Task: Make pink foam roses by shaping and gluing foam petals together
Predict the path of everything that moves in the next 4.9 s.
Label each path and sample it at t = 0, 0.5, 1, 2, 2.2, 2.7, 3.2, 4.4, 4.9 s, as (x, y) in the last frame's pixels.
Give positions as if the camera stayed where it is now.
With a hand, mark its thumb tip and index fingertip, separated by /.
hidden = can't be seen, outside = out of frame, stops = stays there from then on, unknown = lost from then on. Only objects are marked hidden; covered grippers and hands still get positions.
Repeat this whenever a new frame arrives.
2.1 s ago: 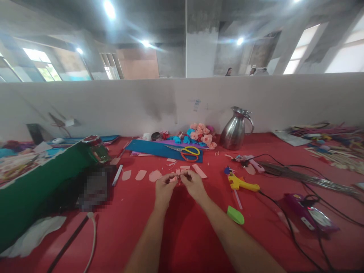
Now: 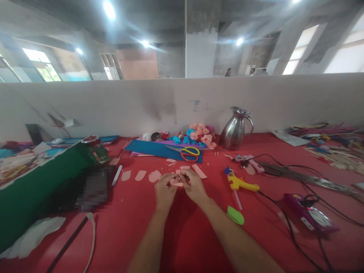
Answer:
rolled pink foam rosebud: (176, 183) (175, 180) (175, 179) (174, 181) (172, 180) (173, 180) (172, 180) (173, 181) (161, 178)
left hand: (176, 180)/(179, 176) (177, 179)/(178, 174) (178, 177)/(178, 174) (177, 179)/(179, 179) (177, 177)/(178, 177) (178, 177)/(179, 176) (178, 177)/(179, 177) (179, 178)/(180, 178) (173, 174)/(171, 175)
right hand: (182, 176)/(180, 181) (182, 176)/(181, 179) (182, 177)/(180, 177) (182, 179)/(180, 181) (183, 178)/(181, 180) (181, 179)/(180, 179) (182, 179)/(182, 180) (182, 180)/(181, 181) (183, 171)/(180, 172)

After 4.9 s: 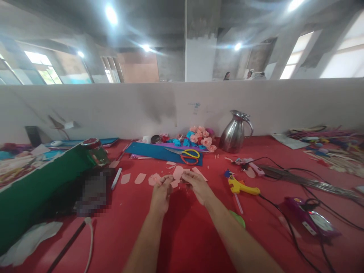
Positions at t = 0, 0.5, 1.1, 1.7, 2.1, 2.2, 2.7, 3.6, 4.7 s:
rolled pink foam rosebud: (161, 181) (163, 183) (170, 183) (170, 185) (165, 183) (165, 183) (164, 183) (166, 182) (153, 180)
small stack of pink foam petals: (178, 174) (180, 176) (180, 177) (180, 181) (178, 184) (178, 184) (179, 181) (181, 182) (169, 178)
left hand: (173, 177)/(172, 178) (178, 177)/(177, 175) (177, 180)/(174, 176) (180, 180)/(178, 179) (177, 179)/(177, 182) (177, 179)/(177, 184) (177, 180)/(178, 181) (180, 180)/(178, 184) (165, 177)/(166, 176)
right hand: (183, 174)/(181, 175) (183, 176)/(181, 179) (181, 178)/(181, 183) (182, 181)/(183, 186) (182, 182)/(184, 186) (183, 182)/(183, 185) (182, 182)/(179, 182) (184, 175)/(183, 181) (192, 160)/(186, 152)

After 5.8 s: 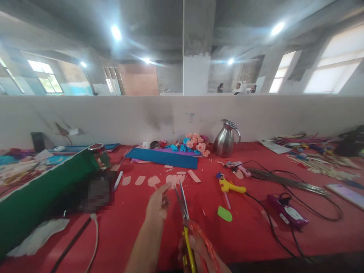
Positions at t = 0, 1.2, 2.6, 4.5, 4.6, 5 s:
scissors with yellow and red handles: (188, 224) hidden (194, 227) hidden (187, 203) (182, 158)
rolled pink foam rosebud: hidden hidden hidden (138, 178) (134, 178) (128, 180)
small stack of pink foam petals: (171, 182) (179, 187) (176, 190) (142, 181) stops
left hand: (171, 182)/(165, 189) (180, 192)/(173, 200) (178, 192)/(171, 206) (143, 181)/(140, 180) (140, 181)/(139, 180) (132, 179)/(133, 180)

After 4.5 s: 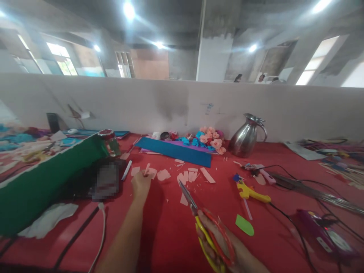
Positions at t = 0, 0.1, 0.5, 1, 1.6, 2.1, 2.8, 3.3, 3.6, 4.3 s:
scissors with yellow and red handles: hidden (202, 207) (194, 153) stops
yellow hot glue gun: (250, 193) (250, 193) (250, 193) (250, 193) (250, 193) (250, 193) (241, 187) (217, 196) (214, 196) (214, 196)
rolled pink foam rosebud: (147, 169) (143, 169) (136, 171) (148, 171) (187, 178) (182, 178) (188, 183) (190, 183) stops
pink foam petal: (184, 199) (184, 199) (184, 199) (184, 199) (198, 184) (195, 185) (195, 192) stops
left hand: (151, 173)/(149, 171) (149, 173)/(147, 171) (140, 170)/(141, 170) (153, 169)/(154, 171) (198, 181)/(195, 183) (194, 181)/(192, 178) (191, 187)/(189, 192) (190, 188)/(189, 191) (189, 190)/(188, 193) (189, 192)/(190, 194)

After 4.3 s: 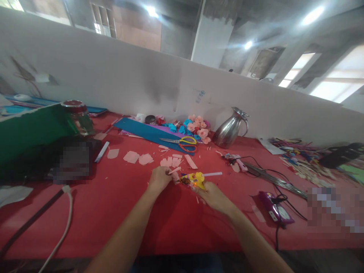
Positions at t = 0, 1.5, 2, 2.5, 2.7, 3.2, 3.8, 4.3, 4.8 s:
yellow hot glue gun: (196, 180) (237, 171) stops
rolled pink foam rosebud: (173, 171) (171, 169) (171, 169) (165, 159) (163, 154) (168, 161) stops
pink foam petal: (176, 177) (176, 174) (178, 174) (201, 98) (188, 143) (183, 160) (180, 162) stops
left hand: (171, 177)/(171, 180) (177, 170)/(172, 164) (178, 171)/(173, 161) unknown
right hand: (191, 186)/(197, 195) (176, 171)/(175, 170) (178, 170)/(174, 171) (205, 97)/(199, 99) (192, 140)/(188, 140) (189, 155)/(186, 157) (185, 158)/(184, 160) stops

